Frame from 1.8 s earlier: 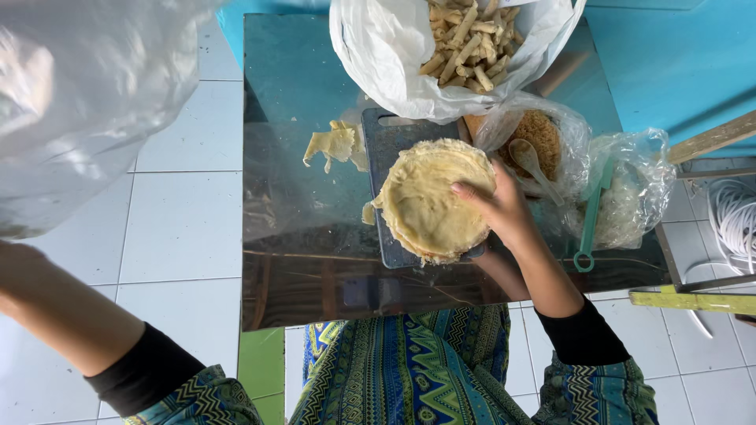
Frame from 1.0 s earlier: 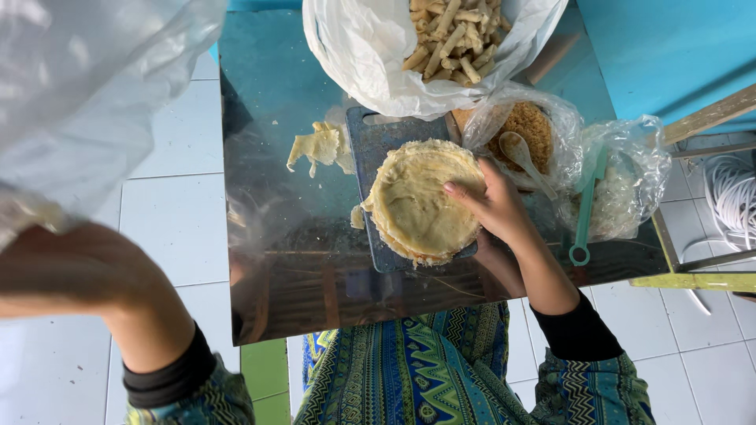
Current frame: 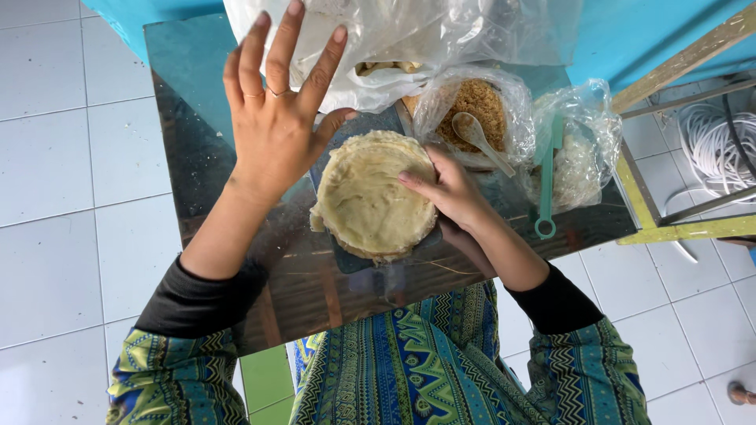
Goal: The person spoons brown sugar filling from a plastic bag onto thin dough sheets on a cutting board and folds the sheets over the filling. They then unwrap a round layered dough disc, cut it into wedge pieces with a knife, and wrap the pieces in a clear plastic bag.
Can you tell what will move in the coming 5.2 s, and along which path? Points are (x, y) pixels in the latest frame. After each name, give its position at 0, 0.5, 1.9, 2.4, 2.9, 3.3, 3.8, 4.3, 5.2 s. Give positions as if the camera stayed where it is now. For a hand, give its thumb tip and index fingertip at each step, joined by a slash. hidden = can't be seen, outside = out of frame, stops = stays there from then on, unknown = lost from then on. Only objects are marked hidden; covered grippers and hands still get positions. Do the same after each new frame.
large clear plastic bag: (408, 33) outside outside outside outside outside (468, 0) stops
layered stack of round dough sheets: (376, 196) (373, 207) (373, 207) (373, 207) (373, 207) (373, 207) (373, 207) (373, 207) (370, 214)
kitchen knife: hidden hidden hidden (521, 31) (503, 12) (616, 126) (690, 308) (468, 236) (513, 210)
left hand: (342, 111)/(338, 44) (296, 30)/outside (307, 27)/outside (292, 3)/outside (331, 12)/outside (267, 13)/outside (315, 100)/(265, 86) (397, 237)/(386, 152) (380, 203)/(362, 170)
right hand: (399, 179)/(399, 157) (543, 86)/(542, 79) (522, 67)/(524, 49) (499, 28)/(504, 31) outside (635, 135)/(609, 127) (707, 335)/(693, 295) (493, 269)/(482, 239) (526, 239)/(521, 218)

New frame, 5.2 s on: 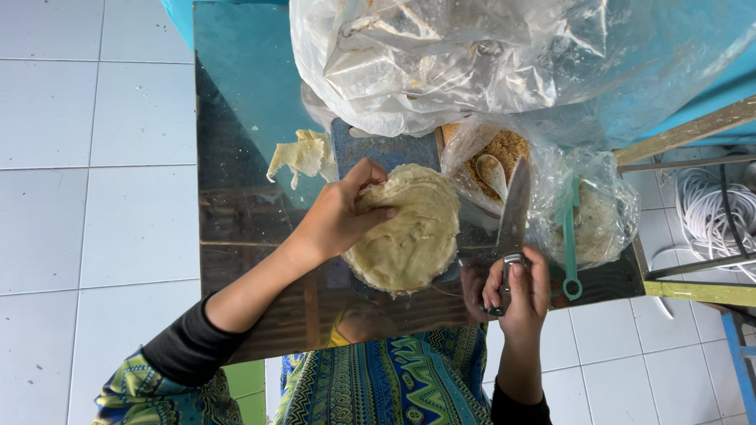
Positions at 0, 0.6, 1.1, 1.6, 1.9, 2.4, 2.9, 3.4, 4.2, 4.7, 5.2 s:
layered stack of round dough sheets: (402, 229) (385, 228) (385, 229) (389, 176) (387, 191) (388, 196) (386, 197) (384, 196) (385, 199) stops
kitchen knife: (512, 238) (527, 242) (527, 243) (520, 236) (518, 235) (523, 235) (516, 240) (503, 231) (448, 238) (437, 238) (433, 236)
left hand: (395, 214)/(383, 181) (384, 291)/(413, 292) (375, 271)/(406, 240) (363, 186)/(368, 163) (356, 168)/(373, 169) (374, 204)/(379, 188) (365, 209)/(370, 191) (365, 202)/(368, 189) (409, 262)/(380, 173) (380, 213)/(378, 158) (419, 263)/(423, 157)
right hand: (519, 268)/(517, 247) (533, 271)/(531, 248) (534, 274)/(531, 250) (528, 263)/(522, 240) (525, 260)/(520, 237) (528, 264)/(526, 240) (516, 269)/(515, 247) (510, 260)/(507, 242) (464, 261)/(467, 250) (427, 283)/(461, 268) (459, 266)/(461, 254)

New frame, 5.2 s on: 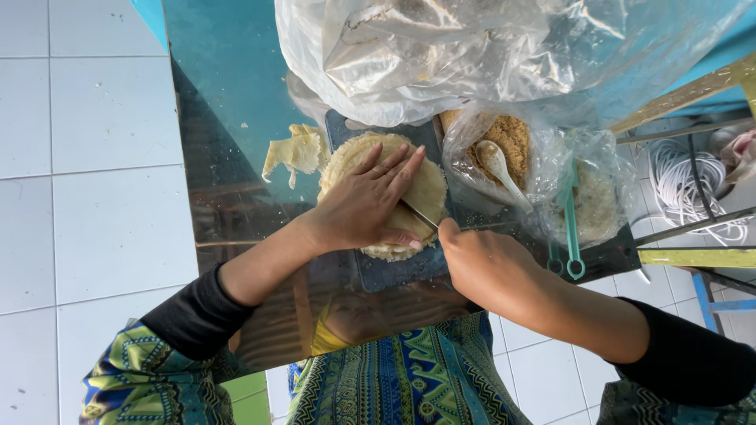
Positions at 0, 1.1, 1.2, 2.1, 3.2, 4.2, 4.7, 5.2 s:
layered stack of round dough sheets: (385, 195) (380, 182) (381, 182) (385, 185) (385, 189) (377, 184) (377, 175) (389, 168)
kitchen knife: (431, 224) (416, 201) (422, 198) (420, 206) (443, 238) (454, 250) (476, 208) (494, 202)
left hand: (421, 253)/(419, 145) (415, 234)/(406, 122) (415, 234)/(405, 120) (421, 245)/(412, 130) (418, 252)/(411, 132) (343, 207)/(293, 159) (358, 195)/(320, 161) (366, 171)/(339, 133)
right hand: (460, 252)/(461, 240) (438, 224)/(439, 219) (441, 221)/(443, 218) (439, 228)/(443, 220) (453, 255)/(461, 250) (465, 270)/(476, 274) (480, 207)/(478, 225) (500, 203)/(486, 221)

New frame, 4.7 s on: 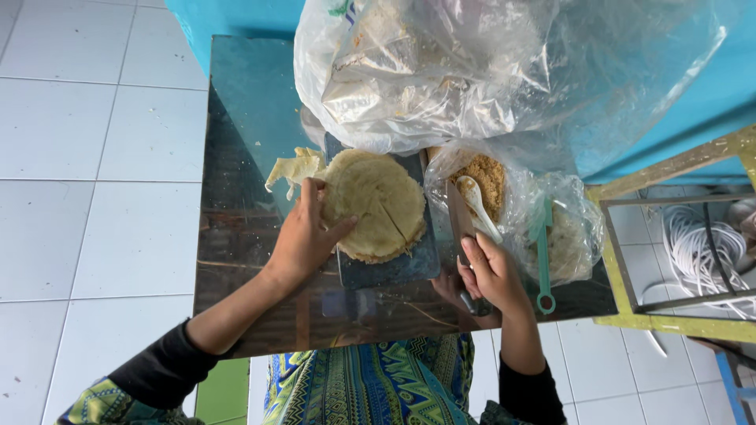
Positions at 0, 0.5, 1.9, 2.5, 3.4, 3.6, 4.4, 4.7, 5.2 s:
layered stack of round dough sheets: (372, 204) (378, 197) (375, 221) (347, 224) (374, 223) stops
kitchen knife: (464, 246) (482, 242) (492, 239) (485, 243) (400, 245) (401, 243) (403, 251) stops
left hand: (354, 221)/(323, 187) (358, 197)/(338, 163) (375, 198)/(377, 157) (368, 200)/(407, 172) (400, 197)/(425, 176) (405, 193)/(430, 169) (377, 247)/(364, 171) (380, 248)/(369, 170) (390, 269)/(375, 176)
right hand: (467, 244)/(466, 262) (486, 242)/(473, 259) (496, 235)/(486, 252) (488, 238)/(478, 256) (424, 277)/(424, 261) (433, 274)/(430, 260) (435, 283)/(433, 279) (435, 279)/(434, 279) (438, 288)/(437, 285)

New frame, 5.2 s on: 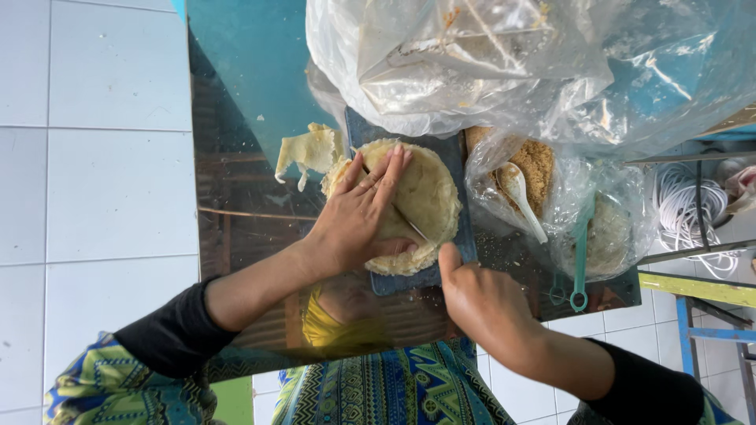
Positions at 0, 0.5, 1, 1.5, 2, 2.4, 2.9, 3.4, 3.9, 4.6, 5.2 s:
layered stack of round dough sheets: (393, 207) (393, 207) (393, 202) (393, 197) (392, 193) (394, 195) (391, 193) (383, 187) (379, 191) (367, 199) (377, 206)
kitchen knife: (421, 234) (413, 229) (400, 215) (416, 220) (428, 228) (427, 226) (428, 227) (449, 251) (464, 248) (385, 207) (442, 243)
left hand: (411, 252)/(400, 150) (409, 254)/(401, 148) (408, 250)/(398, 144) (403, 244)/(397, 141) (404, 237)/(395, 134) (408, 240)/(398, 137) (406, 234)/(394, 132) (355, 209)/(313, 176) (342, 214)/(304, 172) (337, 233)/(316, 210) (340, 235)/(319, 202)
right hand: (459, 268)/(458, 266) (442, 256)/(442, 253) (435, 248)/(434, 229) (453, 263)/(451, 252) (455, 264)/(458, 247) (446, 258)/(453, 240) (451, 268)/(464, 263) (469, 284)/(478, 285) (472, 271)/(477, 269) (409, 239)/(415, 218) (481, 275)/(488, 276)

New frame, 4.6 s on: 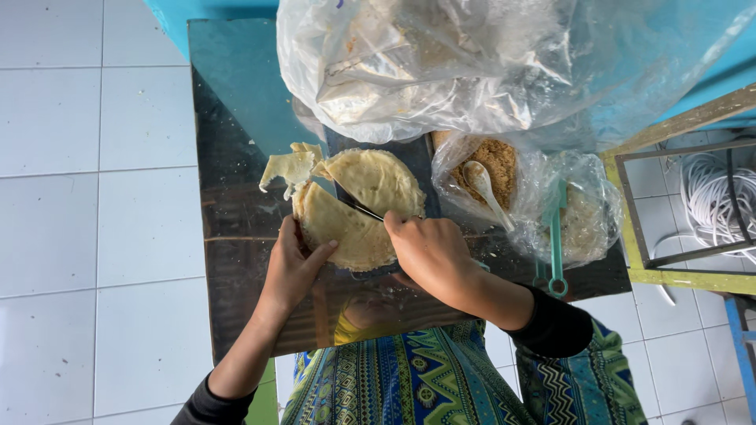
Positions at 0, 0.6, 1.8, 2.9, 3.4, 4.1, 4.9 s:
layered stack of round dough sheets: (359, 209) (366, 214) (386, 188) (380, 221) (383, 220) (379, 225) (381, 228)
kitchen knife: (376, 215) (435, 247) (456, 206) (445, 208) (461, 226) (402, 240) (425, 266)
left hand: (334, 242)/(315, 223) (335, 243)/(316, 215) (363, 173)/(359, 140) (373, 234)/(344, 199) (379, 276)/(355, 184) (356, 253)/(345, 161) (373, 256)/(417, 211)
right hand: (400, 244)/(403, 224) (473, 275)/(481, 276) (429, 207)/(439, 224) (440, 210)/(451, 199) (452, 252)/(454, 233) (394, 274)/(418, 269) (439, 302)/(440, 272)

